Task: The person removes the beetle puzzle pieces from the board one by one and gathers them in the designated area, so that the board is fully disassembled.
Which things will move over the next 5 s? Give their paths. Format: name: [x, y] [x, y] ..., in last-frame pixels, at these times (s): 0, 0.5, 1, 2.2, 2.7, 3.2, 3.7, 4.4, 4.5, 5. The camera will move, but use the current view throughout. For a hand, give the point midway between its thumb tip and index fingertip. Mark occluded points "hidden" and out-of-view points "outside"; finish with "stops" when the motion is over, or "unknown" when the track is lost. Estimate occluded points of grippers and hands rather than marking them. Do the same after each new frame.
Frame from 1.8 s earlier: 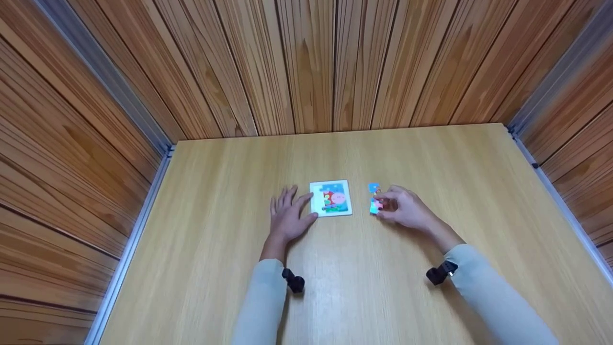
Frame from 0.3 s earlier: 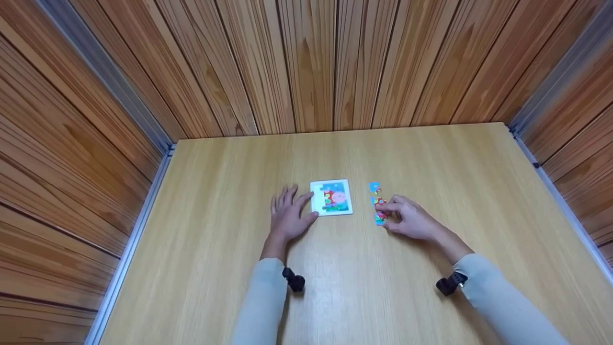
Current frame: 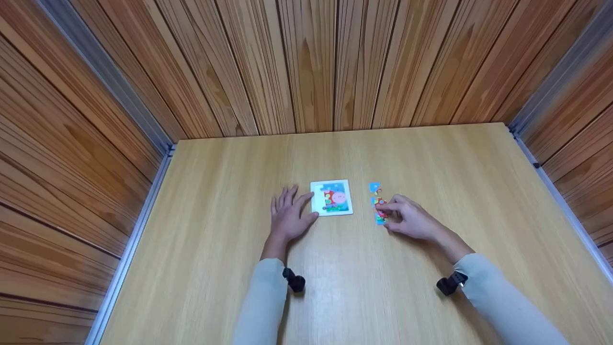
white square puzzle board: [331, 197] [331, 197] [331, 197] [332, 201] [332, 204] [332, 205] stops
right hand: [384, 218] [385, 218] [386, 212] [365, 202] [352, 199] [338, 197] [332, 202] stops

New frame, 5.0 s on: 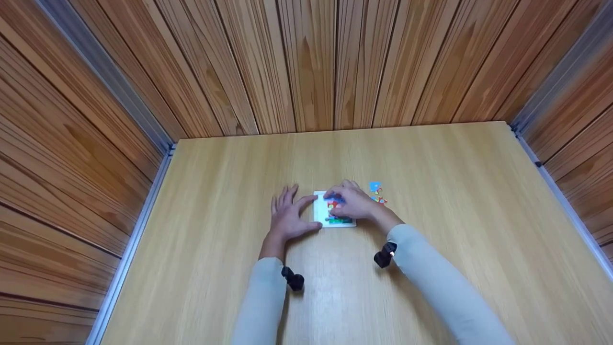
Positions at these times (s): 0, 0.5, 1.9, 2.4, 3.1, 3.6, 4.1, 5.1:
blue puzzle piece: [333, 199] [333, 199] [332, 199] [332, 199] [332, 199] [332, 199] [336, 198] [356, 194]
right hand: [331, 206] [330, 205] [332, 203] [334, 200] [334, 201] [335, 200] [339, 200] [358, 194]

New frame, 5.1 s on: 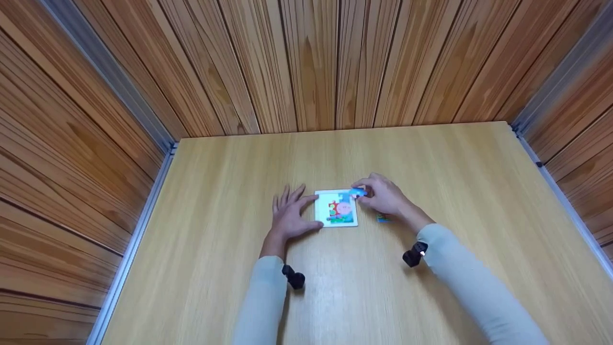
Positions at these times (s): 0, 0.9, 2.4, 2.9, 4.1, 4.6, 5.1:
blue puzzle piece: [358, 193] [382, 184] [395, 186] stops
right hand: [360, 194] [384, 186] [397, 187] [397, 186] [399, 186] [397, 182] [387, 182]

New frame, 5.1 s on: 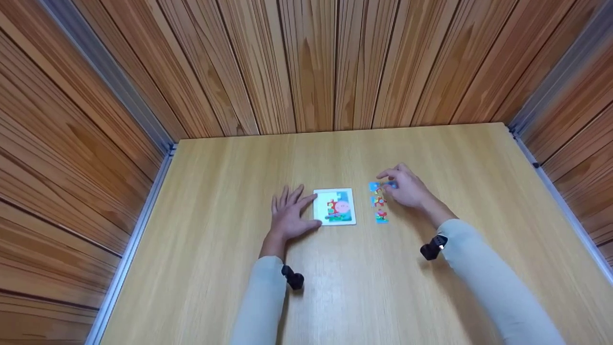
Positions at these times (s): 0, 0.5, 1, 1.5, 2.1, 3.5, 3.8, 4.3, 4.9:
right hand: [385, 183] [368, 185] [355, 191] [342, 196] [335, 200] [332, 206] stops

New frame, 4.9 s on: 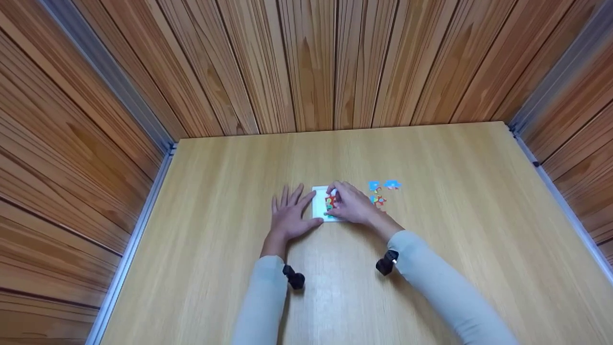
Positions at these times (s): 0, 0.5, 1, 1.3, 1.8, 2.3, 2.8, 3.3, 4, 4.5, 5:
red and yellow puzzle piece: [331, 201] [330, 202] [332, 201] [333, 199] [335, 200] [334, 200] [338, 199] [343, 195] [360, 188] [374, 184] [389, 184]
right hand: [331, 204] [332, 203] [335, 203] [336, 203] [338, 204] [339, 202] [342, 201] [347, 195] [363, 187] [376, 183] [393, 182]

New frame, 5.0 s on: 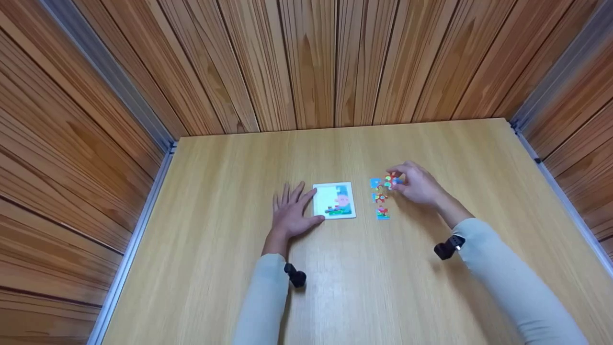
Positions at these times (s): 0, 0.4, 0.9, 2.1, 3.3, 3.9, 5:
red and yellow puzzle piece: [390, 181] [399, 182] [399, 190] [399, 195] [398, 195] [398, 196] hidden
right hand: [394, 179] [401, 181] [403, 188] [401, 196] [402, 195] [403, 194] [377, 199]

